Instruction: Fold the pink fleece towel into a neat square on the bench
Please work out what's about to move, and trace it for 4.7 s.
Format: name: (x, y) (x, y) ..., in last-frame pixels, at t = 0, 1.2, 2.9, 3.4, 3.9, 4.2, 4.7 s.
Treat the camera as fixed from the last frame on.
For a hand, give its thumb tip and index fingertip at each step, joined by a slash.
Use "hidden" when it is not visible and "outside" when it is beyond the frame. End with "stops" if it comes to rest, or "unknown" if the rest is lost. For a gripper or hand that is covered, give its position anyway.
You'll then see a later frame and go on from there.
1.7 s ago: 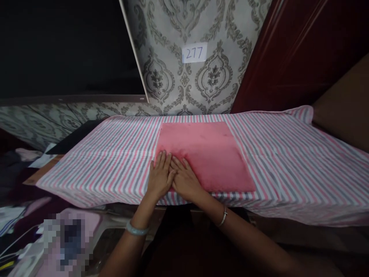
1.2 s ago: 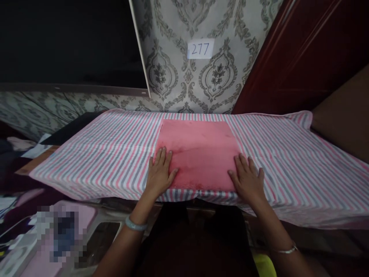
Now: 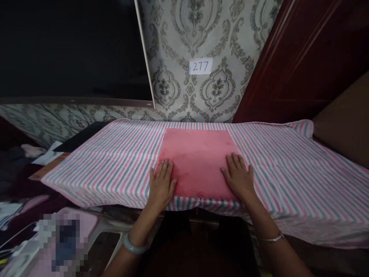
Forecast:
pink fleece towel: (199, 162) (202, 161) (198, 160) (223, 134) (205, 165) stops
left hand: (173, 177)/(172, 163) (162, 164)/(157, 155) (161, 146)/(160, 140) (166, 105)/(163, 114) unknown
right hand: (223, 166)/(225, 155) (239, 172)/(241, 160) (237, 159)/(231, 153) (274, 106)/(265, 111) (236, 139)/(240, 134) (212, 137)/(213, 131) (211, 144)/(213, 139)

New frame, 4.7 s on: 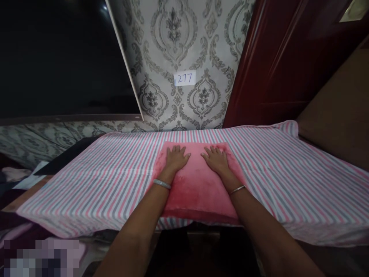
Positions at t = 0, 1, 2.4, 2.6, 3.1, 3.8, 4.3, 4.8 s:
left hand: (189, 154)/(185, 148) (181, 181)/(176, 168) (173, 179)/(174, 173) (189, 184)/(190, 174) (206, 199)/(210, 185) (223, 202)/(224, 186) (248, 231)/(252, 210) (170, 210)/(166, 191)
right hand: (202, 154)/(205, 149) (200, 154)/(199, 148) (187, 165)/(182, 156) (198, 169)/(191, 159) (208, 149)/(206, 144) (217, 156)/(212, 149) (216, 167)/(210, 157) (177, 199)/(166, 184)

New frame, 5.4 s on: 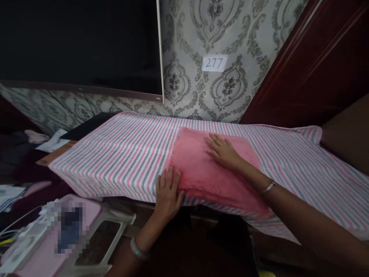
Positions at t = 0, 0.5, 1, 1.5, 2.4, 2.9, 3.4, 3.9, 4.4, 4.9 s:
left hand: (180, 189)/(180, 173) (199, 192)/(201, 175) (181, 188)/(186, 170) (169, 181)/(178, 168) (190, 145)/(189, 131) (198, 140)/(189, 133) (198, 138)/(190, 132) (197, 138)/(190, 130) (192, 159)/(190, 147) (215, 199)/(225, 176)
right hand: (206, 151)/(203, 139) (224, 179)/(219, 165) (256, 203)/(265, 183) (254, 204)/(257, 185) (245, 184)/(247, 166) unknown

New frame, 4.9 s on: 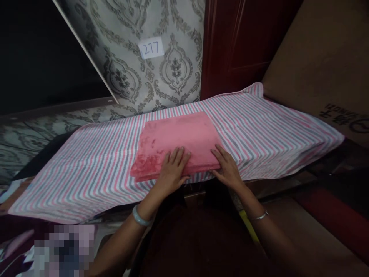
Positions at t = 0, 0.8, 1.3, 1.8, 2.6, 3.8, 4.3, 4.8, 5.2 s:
pink fleece towel: (178, 144) (175, 144) (166, 98) (165, 107) (162, 149) (310, 90) hidden hidden hidden
left hand: (186, 174)/(187, 153) (176, 165)/(185, 153) (151, 83)/(157, 82) (120, 77)/(126, 74) unknown
right hand: (207, 169)/(211, 149) (218, 161)/(220, 145) (213, 145)/(217, 133) (206, 122)/(197, 120) (202, 136)/(198, 140) unknown

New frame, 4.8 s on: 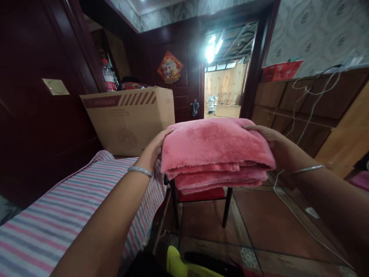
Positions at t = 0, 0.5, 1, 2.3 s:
left hand: (175, 129)/(177, 129) (179, 133)/(180, 130) (171, 135)/(171, 139) (102, 275)/(112, 258)
right hand: (241, 130)/(236, 137) (243, 126)/(242, 116) (246, 127)/(236, 126) outside

